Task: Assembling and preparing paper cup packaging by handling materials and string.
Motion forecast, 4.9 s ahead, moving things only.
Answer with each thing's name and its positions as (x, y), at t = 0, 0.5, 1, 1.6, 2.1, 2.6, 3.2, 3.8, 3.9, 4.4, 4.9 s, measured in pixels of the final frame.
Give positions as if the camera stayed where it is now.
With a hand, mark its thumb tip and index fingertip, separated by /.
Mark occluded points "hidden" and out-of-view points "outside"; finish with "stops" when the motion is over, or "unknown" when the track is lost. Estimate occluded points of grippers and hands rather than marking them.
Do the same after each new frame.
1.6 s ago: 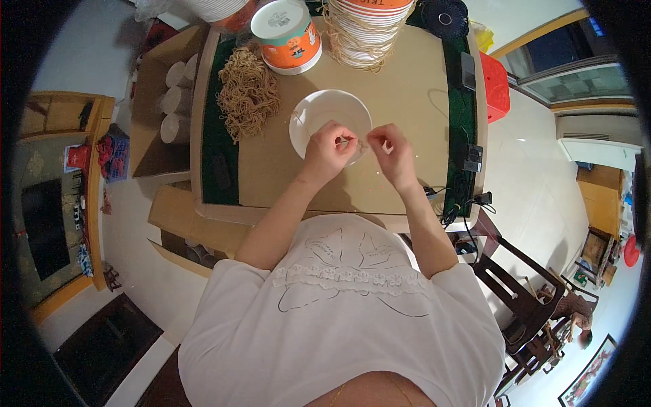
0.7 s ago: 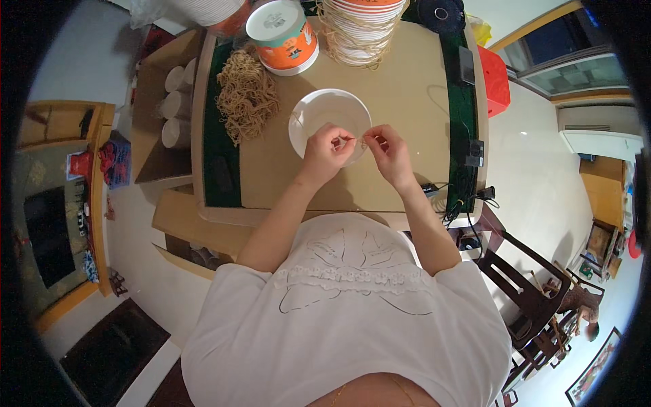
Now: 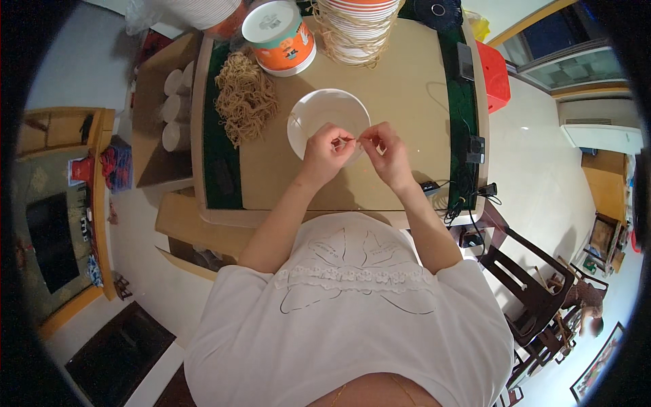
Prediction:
left hand: (352, 143)/(349, 140) (351, 143)/(350, 139) (352, 146)/(351, 142) (351, 146)/(351, 142) (353, 147)/(352, 142) (354, 145)/(351, 140) (354, 141)/(351, 138) (355, 142)/(352, 139) (353, 142)/(351, 139) (352, 141)/(349, 138) (340, 128)/(337, 129)

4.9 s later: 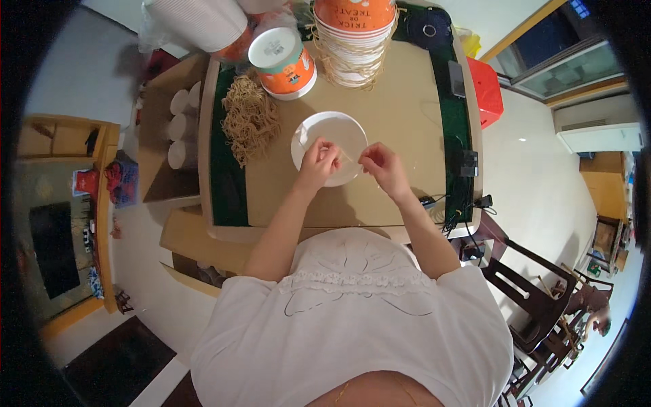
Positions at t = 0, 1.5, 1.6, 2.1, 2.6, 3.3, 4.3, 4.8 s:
orange paper bucket with white interior: (330, 146) (322, 175) (321, 179) (321, 181) (321, 179) (323, 175) (323, 164) (325, 164)
tan twine string: (348, 157) (354, 183) (358, 186) (363, 180) (360, 184) (363, 180) (333, 180) (357, 172)
left hand: (339, 149)/(337, 150) (342, 186)/(340, 169) (349, 180)/(348, 165) (355, 198)/(356, 156) (355, 184)/(351, 192) (359, 183)/(352, 183) (344, 181)/(350, 155) (353, 177)/(358, 161)
right hand: (362, 158)/(363, 157) (390, 152)/(364, 142) (378, 158)/(358, 144) (376, 183)/(370, 156) (367, 189)/(366, 186) (368, 182)/(368, 180) (359, 163)/(362, 157) (363, 170)/(364, 166)

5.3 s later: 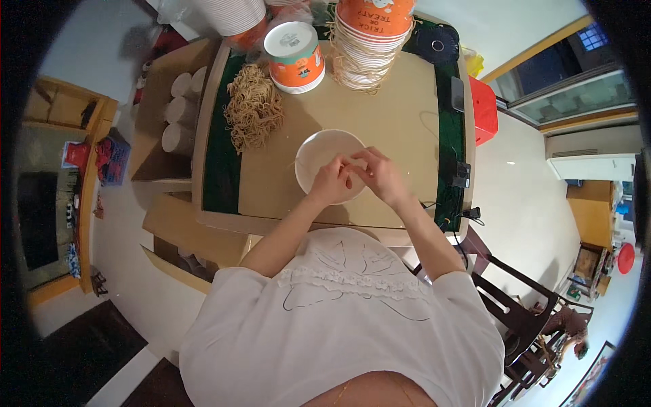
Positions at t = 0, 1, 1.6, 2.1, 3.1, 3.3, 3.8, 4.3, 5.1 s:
orange paper bucket with white interior: (331, 166) (334, 154) (333, 155) (334, 153) (335, 155) (335, 154) (337, 155) stops
tan twine string: (348, 163) (351, 163) (355, 168) (352, 166) (353, 168) (352, 167) (355, 169) stops
left hand: (348, 167)/(347, 168) (348, 157)/(344, 152) (353, 180)/(351, 178) (350, 167)/(346, 164) (351, 171)/(347, 168) (349, 169)/(347, 167) (355, 182)/(352, 180) (349, 170)/(352, 170) (355, 175)/(353, 168)

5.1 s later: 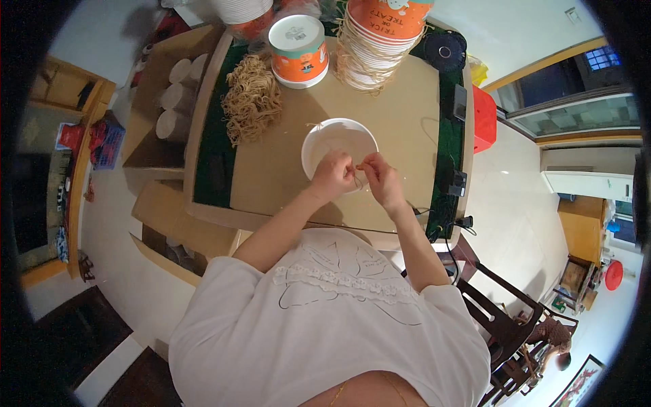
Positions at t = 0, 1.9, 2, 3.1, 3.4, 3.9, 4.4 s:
orange paper bucket with white interior: (340, 153) (339, 157) (339, 157) (338, 156) (339, 156) (338, 167) (338, 165)
left hand: (352, 176)/(350, 169) (355, 167)/(357, 171) (355, 167)/(357, 171) (351, 168)/(351, 166) (351, 167)/(352, 165) stops

